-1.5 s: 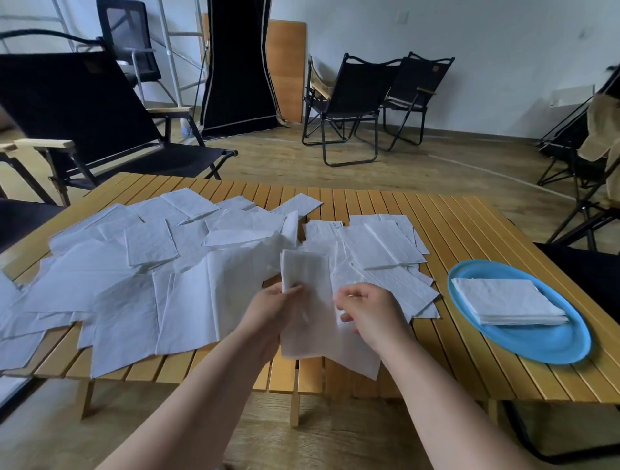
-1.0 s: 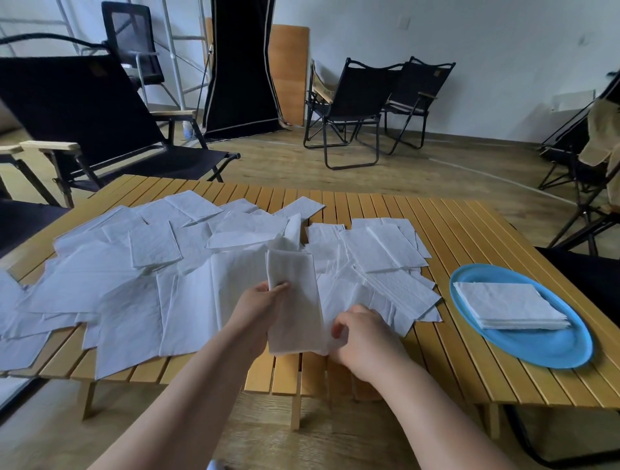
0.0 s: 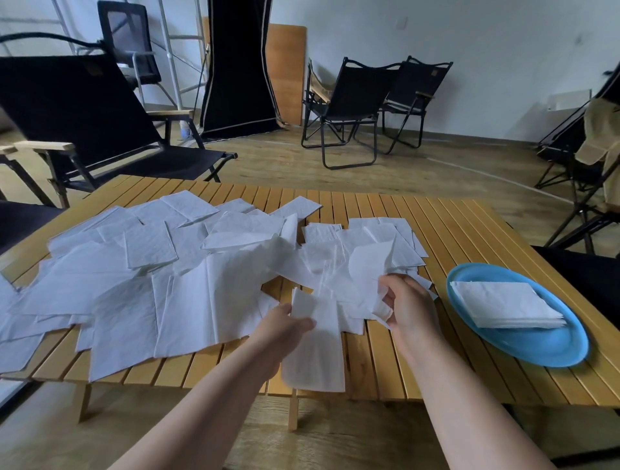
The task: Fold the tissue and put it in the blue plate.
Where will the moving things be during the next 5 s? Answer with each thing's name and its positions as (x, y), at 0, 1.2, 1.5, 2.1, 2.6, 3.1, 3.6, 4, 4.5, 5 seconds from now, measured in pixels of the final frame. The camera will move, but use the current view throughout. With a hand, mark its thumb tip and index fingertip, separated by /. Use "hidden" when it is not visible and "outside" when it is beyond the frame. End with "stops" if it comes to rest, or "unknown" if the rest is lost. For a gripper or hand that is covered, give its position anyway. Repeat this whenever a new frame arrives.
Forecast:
folded white tissue bundle: (315, 342) (305, 359) (305, 359) (305, 359) (305, 359) (305, 359) (305, 359) (304, 358) (310, 354) (313, 353)
white tissue: (368, 276) (329, 295) (335, 290) (330, 285) (310, 335) (308, 339) (308, 336) (309, 343) (313, 341) (314, 341)
left hand: (313, 320)/(305, 312) (299, 284)/(301, 273) (304, 282)/(303, 280) (309, 284)/(317, 294) (302, 324)/(292, 296) (294, 323)/(284, 299) (284, 320)/(278, 303) (290, 328)/(286, 301) (291, 331)/(290, 299) (294, 333)/(291, 297)
right hand: (380, 275)/(377, 272) (363, 274)/(366, 276) (367, 268)/(367, 272) (344, 283)/(338, 292) (319, 321)/(327, 315) (317, 327)/(328, 316) (315, 324)/(326, 310) (321, 315)/(336, 325) (323, 323)/(333, 329) (318, 326)/(327, 321)

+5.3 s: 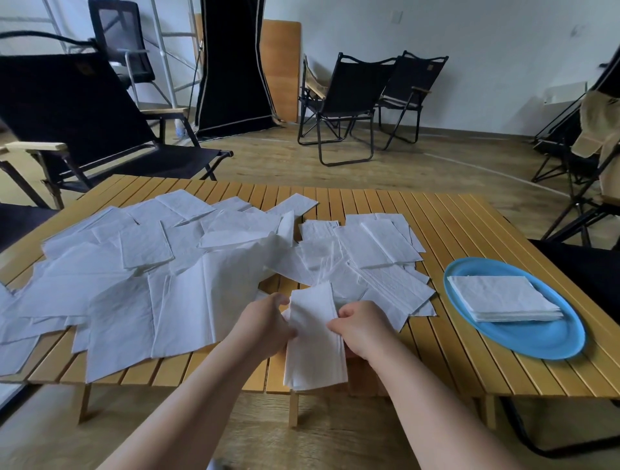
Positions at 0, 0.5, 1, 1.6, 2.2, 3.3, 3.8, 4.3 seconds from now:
folded white tissue bundle: (315, 344) (332, 293) (377, 279) (487, 281) (488, 297) (509, 299) stops
white tissue: (316, 335) (331, 288) (367, 277) (476, 279) (481, 295) (508, 295) stops
left hand: (295, 327)/(287, 296) (321, 295)/(316, 306) (366, 293)/(355, 294) (465, 276)/(453, 273) (462, 285)/(449, 265) (366, 264)/(364, 255) (240, 271)/(239, 258) (220, 340)/(219, 272)
right hand: (331, 322)/(338, 334) (352, 282)/(349, 283) (419, 267)/(418, 271) (548, 279)/(542, 286) (558, 302)/(553, 311) (468, 265)/(468, 254) (323, 269)/(325, 258) (276, 300)/(282, 285)

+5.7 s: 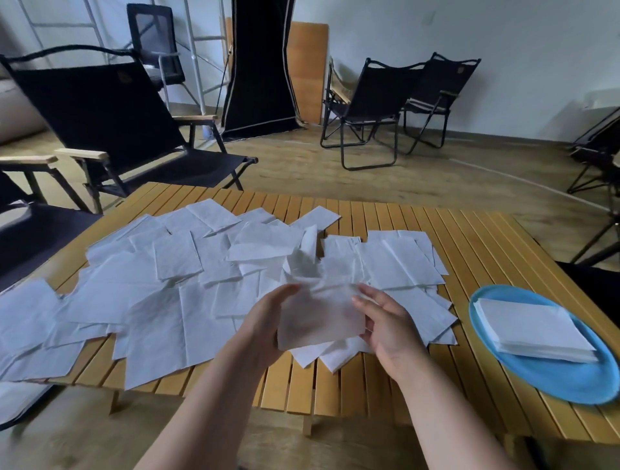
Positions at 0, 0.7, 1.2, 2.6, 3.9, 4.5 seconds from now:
white tissue: (320, 316) (322, 329) (325, 325) (382, 300) (503, 324) (538, 328)
left hand: (304, 287)/(309, 293) (301, 309)/(296, 283) (299, 311)/(303, 293) (353, 287)/(355, 288) (497, 307)/(492, 283) (423, 293)/(424, 275)
right hand: (354, 297)/(353, 285) (351, 305)/(346, 286) (348, 316)/(346, 303) (422, 287)/(421, 292) (572, 319)/(571, 300) (461, 287)/(467, 277)

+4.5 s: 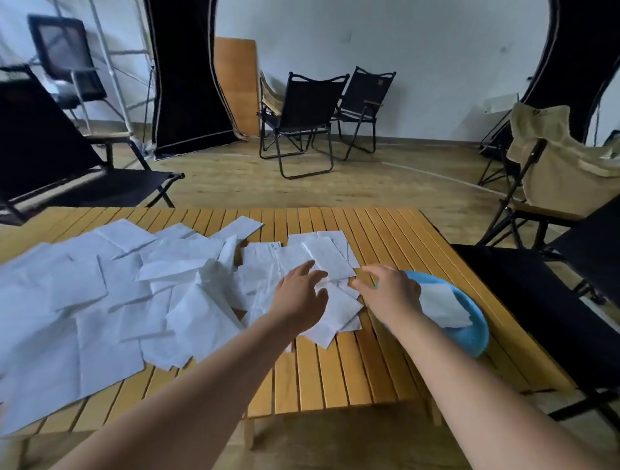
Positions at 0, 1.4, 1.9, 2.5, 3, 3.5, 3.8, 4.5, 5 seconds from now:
white tissue: (203, 320) (223, 327) (217, 328) (219, 320) (225, 325) (229, 324) (231, 320) (226, 300) (231, 303)
left hand: (324, 287)/(327, 271) (190, 305)/(183, 291) (183, 295)/(188, 294) (183, 286)/(191, 285) (197, 294)/(207, 299) (189, 285)/(195, 291) (187, 284)/(190, 288) (182, 285)/(194, 284) (190, 289)/(199, 287)
right hand: (355, 277)/(363, 267) (238, 332)/(243, 319) (234, 327)/(242, 315) (229, 320)/(231, 310) (220, 319)/(223, 323) (230, 314)/(232, 314) (248, 309)/(246, 308) (260, 307)/(245, 300) (267, 297)/(255, 289)

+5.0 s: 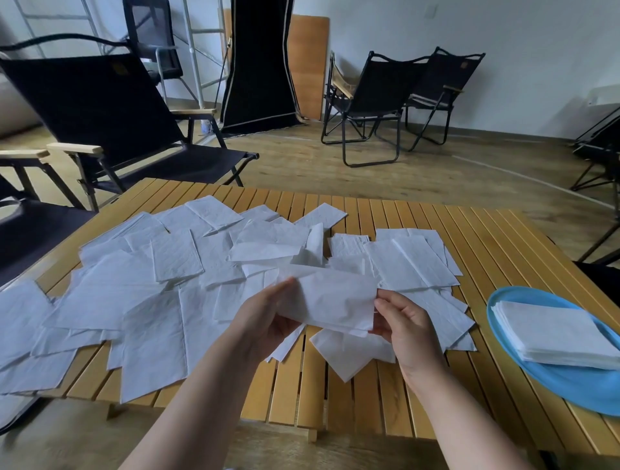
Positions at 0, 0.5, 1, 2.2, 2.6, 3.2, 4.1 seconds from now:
white tissue: (327, 298) (332, 307) (328, 307) (347, 334) (334, 310) (342, 321) (349, 319)
left hand: (299, 281)/(304, 278) (303, 285)/(305, 282) (299, 287)/(297, 285) (327, 305)/(333, 309) (309, 288)/(305, 282) (319, 305)/(329, 298) (320, 293)/(316, 298)
right hand: (378, 299)/(368, 290) (376, 302)/(377, 281) (379, 301)/(375, 286) (385, 297)/(377, 305) (371, 301)/(385, 276) (370, 309)/(372, 292) (371, 303)/(375, 303)

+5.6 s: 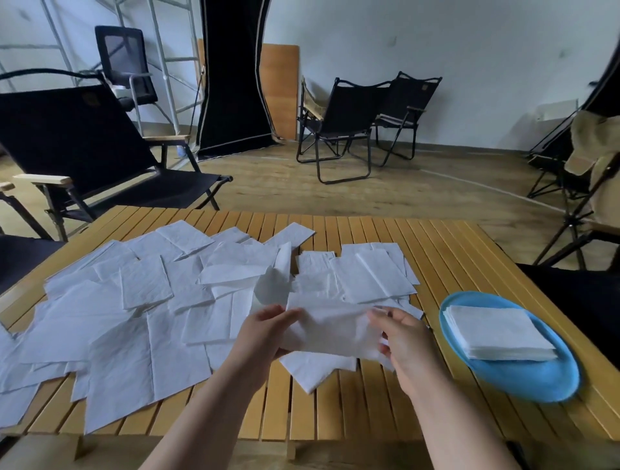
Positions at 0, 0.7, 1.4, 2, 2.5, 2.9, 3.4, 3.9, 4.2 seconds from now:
white tissue: (335, 328) (507, 317) (497, 331) (481, 332) (492, 333) stops
white tissue: (272, 289) (272, 289) (272, 289) (272, 289) (272, 289) (272, 289) (282, 296) (296, 320) (302, 330)
left hand: (300, 314)/(305, 315) (465, 308)/(456, 289) (474, 325)/(472, 312) (444, 316)/(443, 302) (307, 315)/(309, 303) (268, 325)/(265, 307) (279, 316)/(283, 306) (272, 299)/(280, 293) (259, 292)/(272, 295)
right hand: (368, 312)/(366, 312) (540, 289)/(540, 300) (521, 312)/(535, 310) (508, 309)/(523, 306) (362, 301)/(374, 292) (330, 324)/(342, 319) (315, 318)/(326, 301) (324, 324)/(318, 304) (330, 303)/(322, 309)

